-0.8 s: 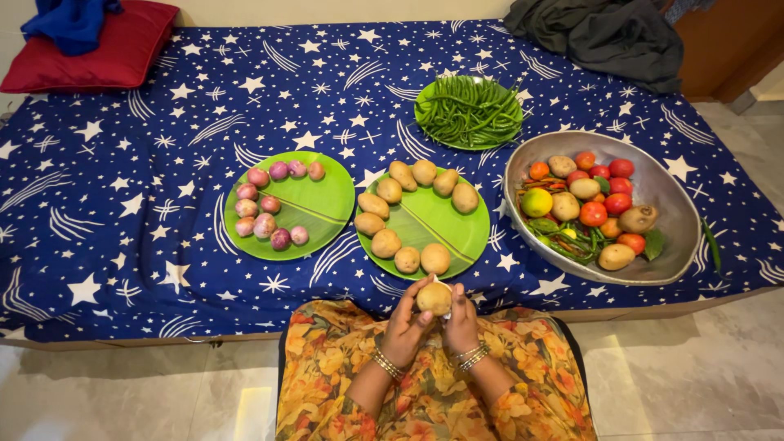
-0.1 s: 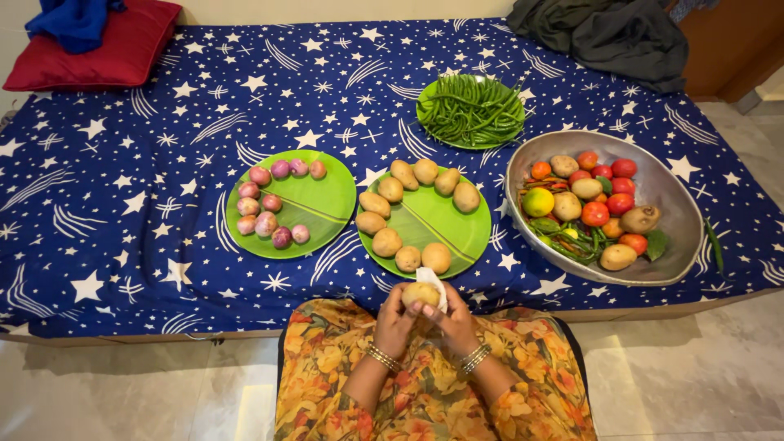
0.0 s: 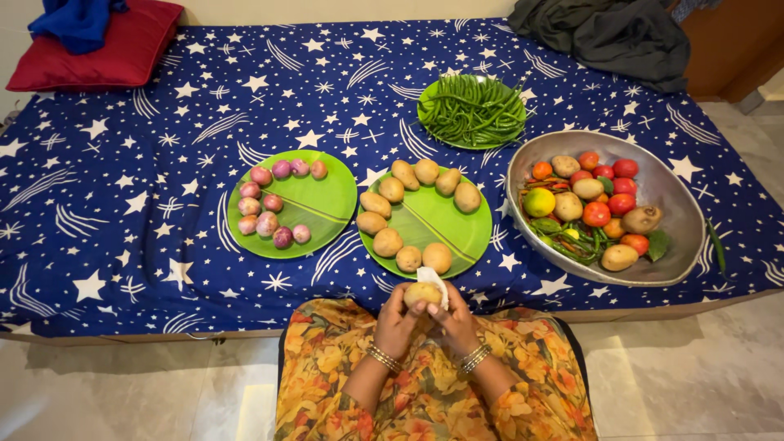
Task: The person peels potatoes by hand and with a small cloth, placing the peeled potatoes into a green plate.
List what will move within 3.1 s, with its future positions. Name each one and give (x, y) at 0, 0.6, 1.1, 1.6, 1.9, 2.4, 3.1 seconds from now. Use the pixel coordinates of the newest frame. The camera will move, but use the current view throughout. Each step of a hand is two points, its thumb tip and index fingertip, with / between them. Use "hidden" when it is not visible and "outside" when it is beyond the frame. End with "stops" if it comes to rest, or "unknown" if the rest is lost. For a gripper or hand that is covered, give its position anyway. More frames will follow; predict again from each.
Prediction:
light brown potato: (423, 295) (422, 301) (421, 300) (424, 291) (471, 259) (461, 252) (461, 252)
small white cloth: (436, 283) (434, 285) (432, 284) (438, 281) (485, 258) (471, 254) (523, 219)
left hand: (424, 299)/(418, 290) (414, 299)/(416, 302) (412, 296)/(414, 300) (411, 294)/(414, 275) (404, 290)/(413, 281) stops
right hand: (431, 305)/(430, 282) (437, 300)/(428, 290) (432, 297)/(424, 284) (433, 297)/(430, 282) (466, 268)/(482, 254) (464, 264)/(472, 246) (535, 234)/(533, 214)

